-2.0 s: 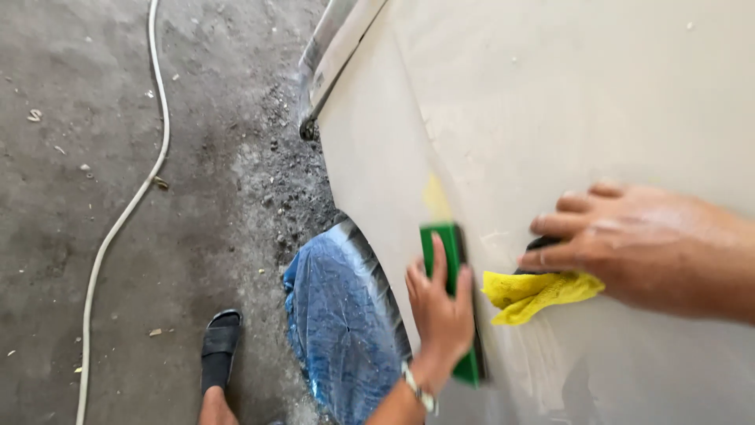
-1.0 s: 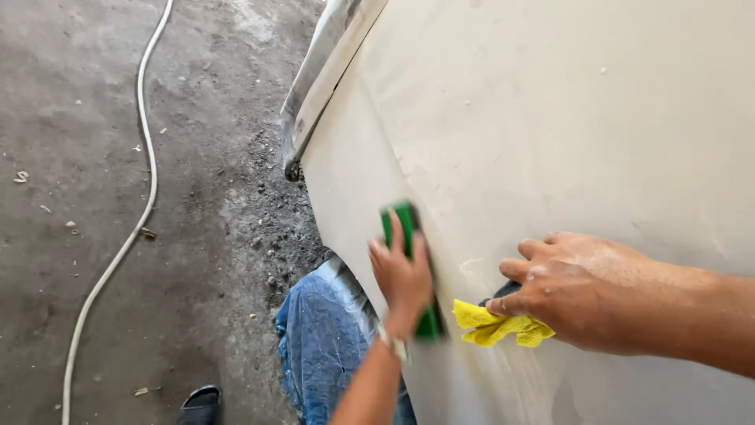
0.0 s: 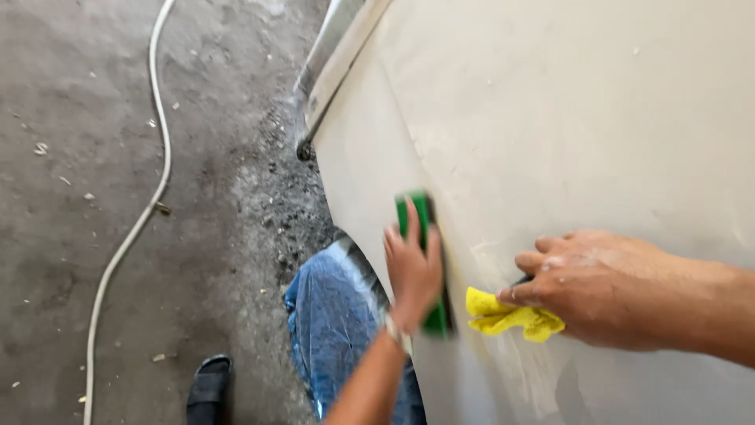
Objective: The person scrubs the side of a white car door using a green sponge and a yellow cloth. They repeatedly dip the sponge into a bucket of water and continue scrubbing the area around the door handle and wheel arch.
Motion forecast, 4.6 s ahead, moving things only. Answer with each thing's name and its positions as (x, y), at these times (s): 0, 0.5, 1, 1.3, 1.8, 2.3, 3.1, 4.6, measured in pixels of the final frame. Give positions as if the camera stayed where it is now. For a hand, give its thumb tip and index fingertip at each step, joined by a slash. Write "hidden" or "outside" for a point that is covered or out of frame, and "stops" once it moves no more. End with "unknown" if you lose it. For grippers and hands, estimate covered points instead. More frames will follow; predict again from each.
green sanding sponge block: (426, 264) (447, 337) (448, 350) (402, 263) (396, 284) (411, 350) (425, 318) (227, 183)
yellow cloth bunched with dark gray rag: (513, 311) (508, 323) (500, 344) (505, 354) (496, 329) (495, 344) (489, 346) (405, 286)
left hand: (436, 239)/(408, 208) (454, 290)/(428, 250) (465, 318)/(436, 279) (415, 249)/(387, 224) (401, 262)/(377, 241) (410, 301)/(385, 279) (433, 270)/(406, 240) (228, 107)/(283, 134)
right hand: (558, 328)/(504, 311) (558, 337)/(503, 316) (554, 374)/(530, 367) (551, 376)/(540, 370) (543, 353)/(524, 340) (543, 361)/(523, 342) (542, 365)/(523, 348) (439, 271)/(431, 265)

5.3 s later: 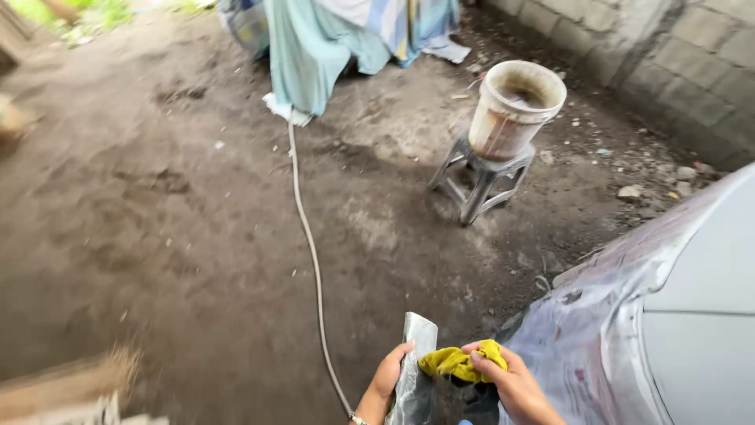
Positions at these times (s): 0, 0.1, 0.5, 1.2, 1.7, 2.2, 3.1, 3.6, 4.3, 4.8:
green sanding sponge block: (414, 375) (413, 354) (433, 282) (458, 182) (446, 194) (435, 198) (417, 206) (445, 198) (499, 182) outside
yellow cloth bunched with dark gray rag: (461, 364) (458, 345) (461, 254) (480, 154) (470, 174) (445, 216) (450, 188) (443, 180) (518, 156) outside
left hand: (411, 342)/(436, 353) (413, 322)/(435, 334) (440, 256)/(456, 267) (469, 165)/(477, 172) (466, 187)/(459, 189) (443, 207)/(439, 214) (441, 204)/(432, 211) unknown
right hand: (476, 360)/(465, 356) (471, 335)/(462, 332) (473, 241)/(459, 242) (472, 155)/(481, 149) (466, 172)/(475, 174) (441, 211)/(444, 220) (449, 184)/(457, 190) (451, 176)/(455, 189) (529, 158)/(527, 155) outside

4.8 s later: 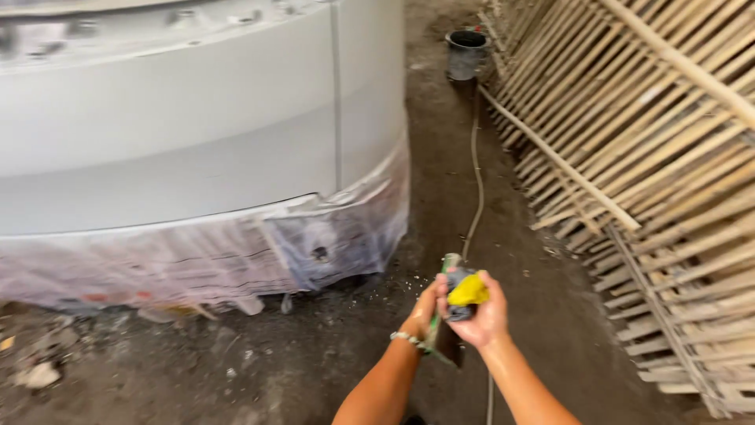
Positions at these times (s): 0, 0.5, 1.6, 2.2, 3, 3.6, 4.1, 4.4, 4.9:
green sanding sponge block: (442, 309) (500, 205) (474, 133) (467, 135) (448, 158) (444, 141) (440, 104) (433, 116) (427, 106)
yellow cloth bunched with dark gray rag: (465, 294) (523, 168) (486, 88) (467, 104) (419, 95) (430, 108) (438, 81) (432, 107) (412, 93)
left hand: (445, 278)/(449, 286) (517, 179)/(532, 186) (458, 120)/(467, 116) (453, 135)/(447, 126) (442, 169)/(439, 164) (444, 142)/(435, 155) (440, 110)/(432, 123) (438, 119)/(428, 135) (430, 112)/(423, 124)
right hand: (487, 275)/(456, 273) (543, 148)/(526, 155) (479, 80)/(476, 83) (472, 112)/(458, 104) (427, 94)/(423, 104) (439, 109)/(434, 114) (440, 82)/(439, 94) (437, 106)/(435, 116) (418, 90)/(416, 102)

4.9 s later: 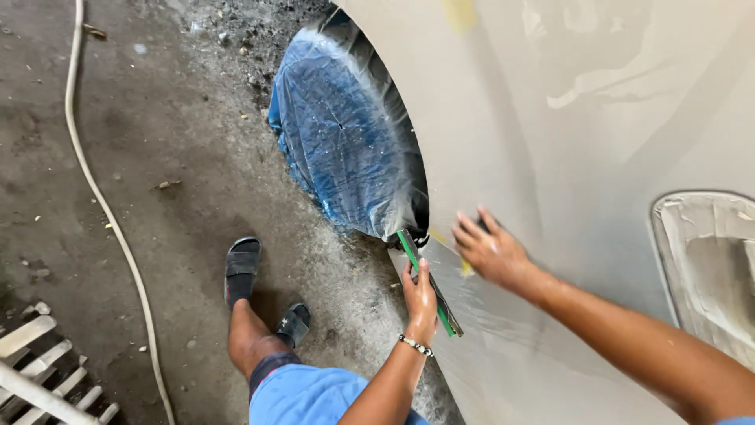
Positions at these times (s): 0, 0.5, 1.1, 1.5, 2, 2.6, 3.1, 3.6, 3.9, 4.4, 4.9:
green sanding sponge block: (429, 282) (410, 260) (450, 264) (444, 252) (409, 210) (443, 244) (409, 215) (452, 257) (446, 250) (446, 253) (414, 234)
yellow cloth bunched with dark gray rag: (475, 243) (454, 239) (468, 215) (473, 218) (496, 239) (504, 245) (498, 238) stops
left hand: (421, 261)/(410, 260) (400, 238)/(393, 237) (447, 244)/(419, 244) (443, 235)/(414, 231) (423, 207)/(394, 203) (443, 225)/(411, 216) (420, 204)/(392, 199) (453, 235)/(420, 225) (439, 227)/(408, 219) (450, 236)/(418, 225) (409, 217)/(398, 207)
right hand: (470, 259)/(457, 241) (454, 264)/(450, 252) (467, 233)/(456, 209) (472, 238)/(462, 212) (494, 251)/(488, 232) (502, 256)/(495, 237) (499, 251)/(492, 230) stops

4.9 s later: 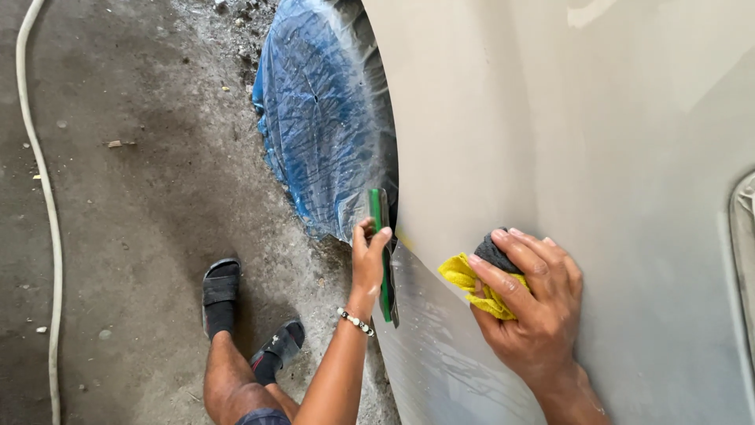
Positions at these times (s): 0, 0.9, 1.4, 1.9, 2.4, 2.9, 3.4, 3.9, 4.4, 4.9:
green sanding sponge block: (385, 255) (412, 292) (414, 273) (398, 287) (399, 260) (400, 270) (416, 308) (398, 269) (422, 313) (402, 276)
yellow cloth bunched with dark gray rag: (483, 277) (479, 279) (479, 275) (471, 285) (473, 281) (465, 278) (467, 273) (465, 269) (466, 277) (466, 270)
left hand: (384, 233)/(376, 220) (425, 278)/(394, 231) (432, 263)/(391, 210) (416, 254)/(381, 225) (418, 227)/(387, 206) (413, 239)/(383, 221) (412, 243)/(383, 226) (409, 233)/(380, 219) (423, 249)/(392, 229) (409, 238)/(378, 222)
right hand: (474, 288)/(474, 260) (475, 289)/(471, 261) (474, 289)/(472, 260) (467, 292)/(467, 266) (469, 287)/(468, 261) (463, 286)/(462, 259) stops

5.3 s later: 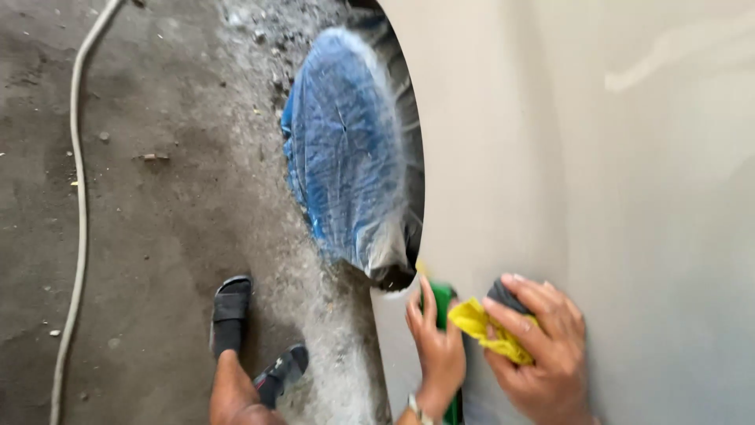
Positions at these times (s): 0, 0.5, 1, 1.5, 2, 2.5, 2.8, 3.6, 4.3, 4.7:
green sanding sponge block: (445, 352) (418, 293) (436, 341) (427, 316) (435, 327) (429, 329) (424, 303) (433, 344) (444, 334) (427, 233)
yellow cloth bunched with dark gray rag: (492, 321) (495, 316) (499, 318) (493, 326) (468, 326) (469, 326) (467, 328) (528, 350) (510, 345) (501, 340)
left hand: (442, 279)/(407, 253) (434, 256)/(403, 235) (445, 278)/(414, 251) (435, 268)/(404, 247) (445, 275)/(414, 249) (438, 277)/(407, 254) (429, 252)/(398, 235) (459, 335)/(432, 297) (468, 298)/(447, 260) (457, 206)/(417, 179)
right hand: (489, 328)/(490, 297) (491, 327)/(494, 295) (492, 336)/(496, 300) (488, 341)/(491, 308) (473, 352)/(462, 312) (472, 353)/(460, 313) (470, 355)/(461, 313) (534, 347)/(524, 319) (517, 342)/(508, 316) (507, 345)/(498, 320)

